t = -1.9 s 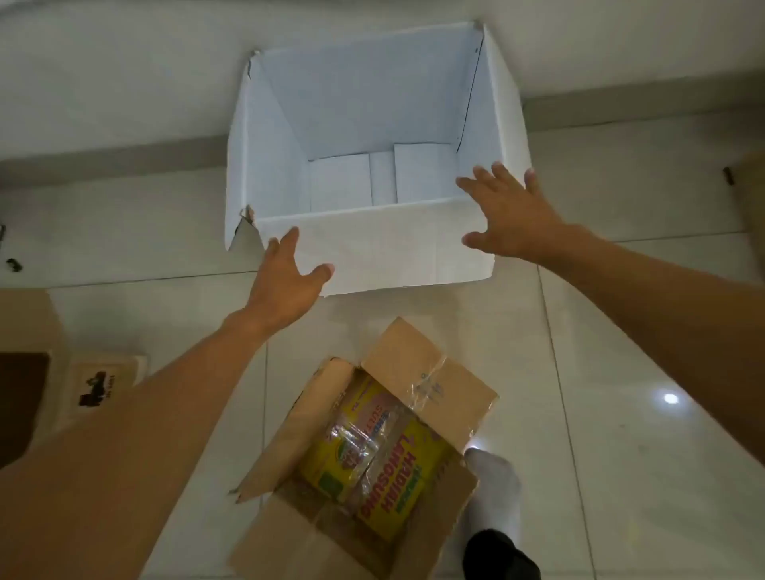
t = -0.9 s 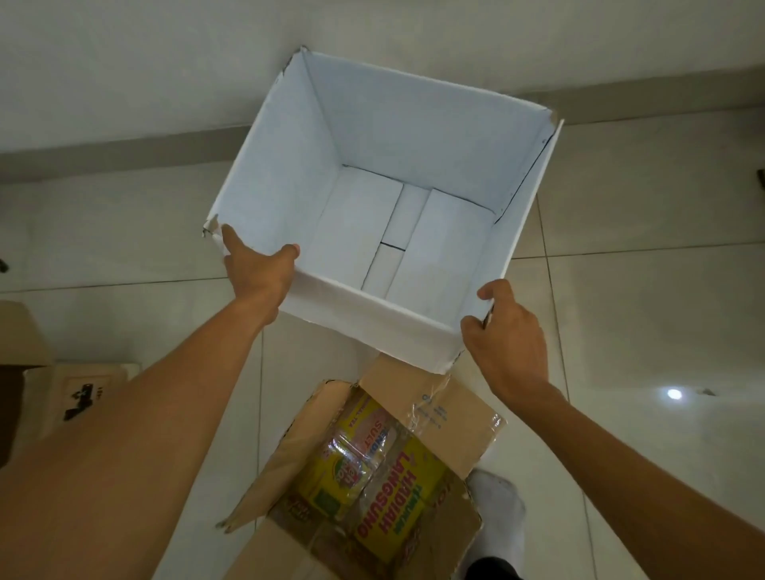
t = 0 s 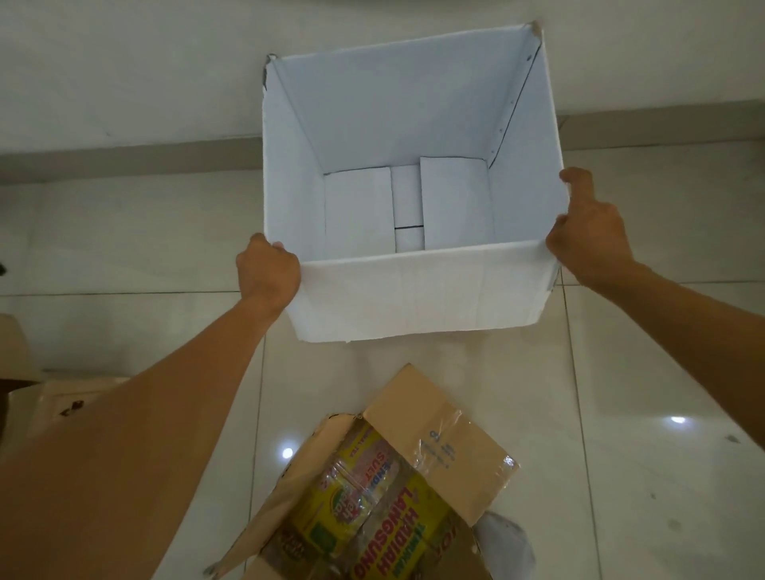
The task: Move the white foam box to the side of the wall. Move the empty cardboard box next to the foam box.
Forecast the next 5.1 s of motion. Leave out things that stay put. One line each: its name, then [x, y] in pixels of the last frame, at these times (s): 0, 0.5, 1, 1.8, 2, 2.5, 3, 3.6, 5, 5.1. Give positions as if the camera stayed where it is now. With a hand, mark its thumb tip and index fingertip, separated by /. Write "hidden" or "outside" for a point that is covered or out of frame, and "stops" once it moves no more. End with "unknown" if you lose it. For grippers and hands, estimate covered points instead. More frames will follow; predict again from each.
large white box: [409, 194] [406, 183] [408, 191] [463, 157] stops
plain empty brown cardboard box: [26, 401] [26, 401] [26, 401] [26, 401] [26, 401] [26, 401] [68, 430] [119, 413] [83, 455] [79, 458]
left hand: [270, 245]/[268, 248] [270, 231]/[263, 233] [280, 228]/[235, 211] outside outside outside outside outside outside outside
right hand: [561, 228]/[566, 172] [557, 218]/[560, 168] [531, 210]/[567, 163] outside/[125, 513] outside/[13, 579] outside outside [45, 382]/[51, 323] [68, 531]/[100, 502] [62, 534]/[101, 502]

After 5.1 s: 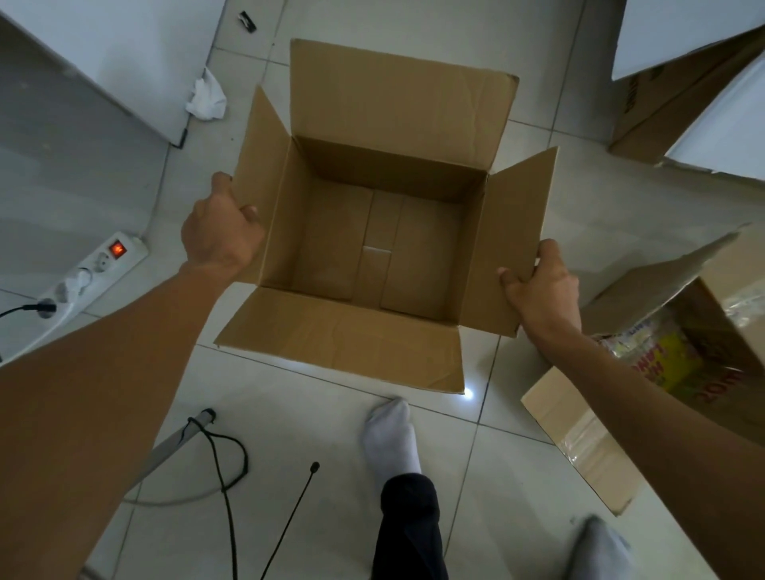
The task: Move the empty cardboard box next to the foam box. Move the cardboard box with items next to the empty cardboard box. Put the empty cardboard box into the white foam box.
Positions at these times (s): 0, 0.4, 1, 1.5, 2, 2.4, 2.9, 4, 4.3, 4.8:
small cardboard box with yellow printed interior: [663, 353] [663, 353] [663, 353] [663, 353] [647, 353] [671, 349] [654, 355] [601, 378] stops
left hand: [247, 205]/[229, 189] [310, 224]/[262, 173] [593, 452]/[555, 432] [615, 439]/[569, 455] [602, 433]/[581, 435] [647, 374]/[638, 367] [645, 362]/[636, 347] [457, 287]/[448, 275] [273, 256]/[234, 227] [234, 232]/[234, 237]
right hand: [500, 263]/[526, 248] [558, 298]/[595, 270] outside outside outside outside outside [562, 325]/[574, 306] [512, 286]/[542, 274] [507, 272]/[508, 271]

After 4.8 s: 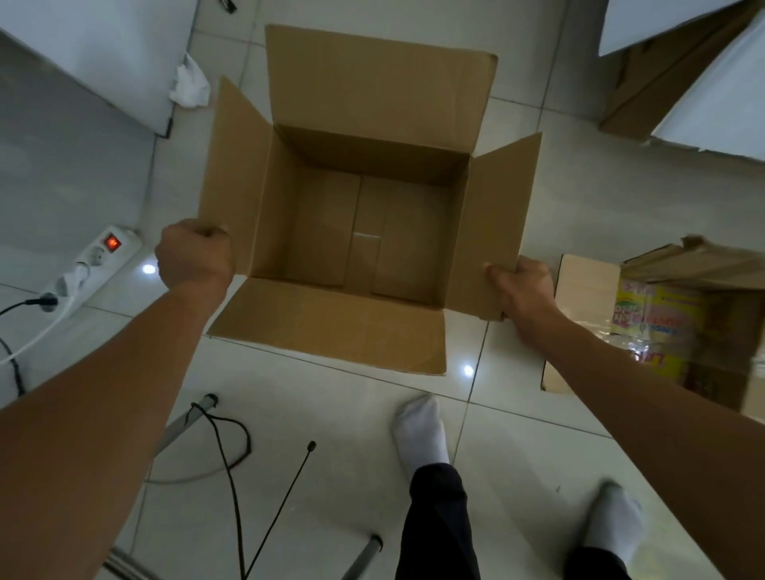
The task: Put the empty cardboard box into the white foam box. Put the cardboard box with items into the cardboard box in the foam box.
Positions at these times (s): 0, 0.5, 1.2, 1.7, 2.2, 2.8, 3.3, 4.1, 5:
plain empty brown cardboard box: [361, 218] [432, 221] outside outside outside outside outside stops
small cardboard box with yellow printed interior: [675, 335] [675, 335] [675, 335] [675, 335] [675, 335] [675, 335] [675, 335] [675, 335] [655, 341]
left hand: [220, 227]/[222, 232] [275, 238]/[286, 283] outside unknown
right hand: [487, 259]/[489, 258] [658, 253]/[654, 281] outside unknown

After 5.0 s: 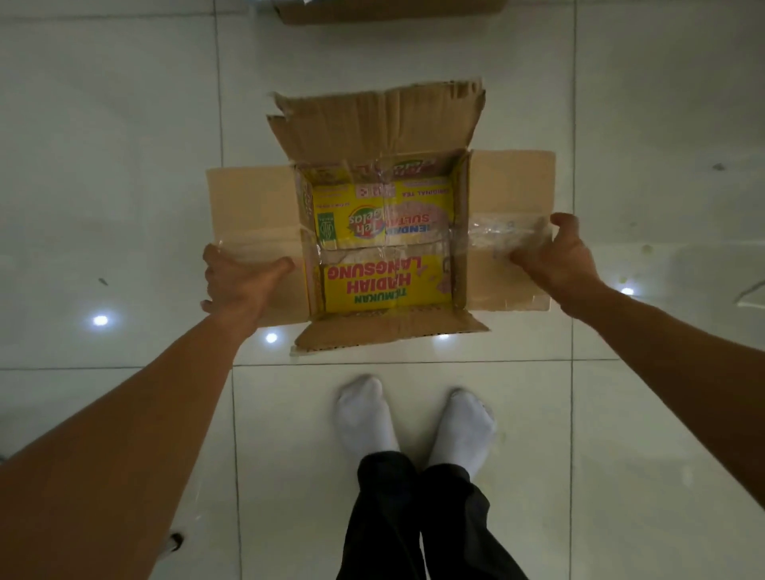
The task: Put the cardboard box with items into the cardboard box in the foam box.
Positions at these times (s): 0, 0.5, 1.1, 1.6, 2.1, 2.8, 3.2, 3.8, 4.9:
small cardboard box with yellow printed interior: [382, 243] [383, 242] [404, 77] outside outside outside outside outside outside
left hand: [297, 257]/[224, 251] [248, 240]/[248, 264] outside unknown
right hand: [507, 250]/[548, 217] [520, 229]/[512, 230] outside unknown

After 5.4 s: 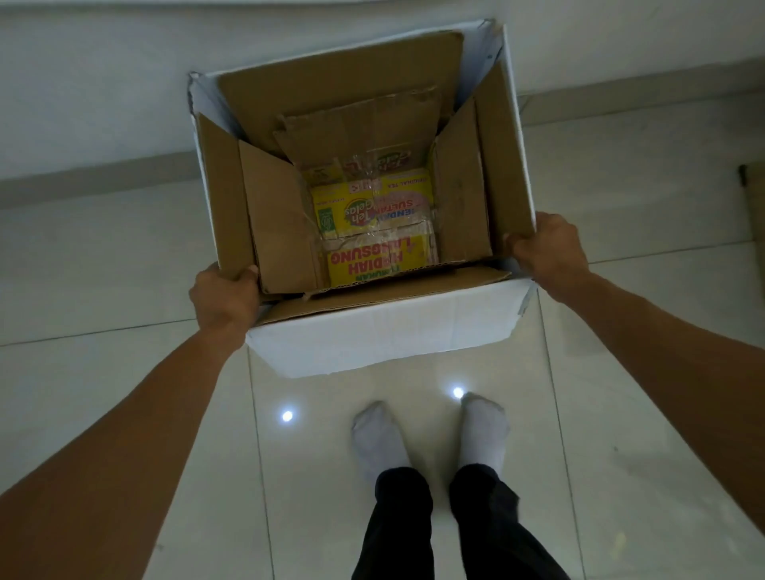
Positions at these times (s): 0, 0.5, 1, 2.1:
large white box: [368, 215] [456, 256] [604, 268] [749, 252]
plain empty brown cardboard box: [347, 77] [484, 127] [714, 151] outside
small cardboard box with yellow printed interior: [374, 221] [479, 266] [667, 283] outside
left hand: [249, 266]/[238, 266] [350, 313]/[345, 315] [543, 335]/[528, 335] [710, 320]/[696, 311]
right hand: [510, 233]/[515, 224] [624, 280]/[620, 273] outside outside

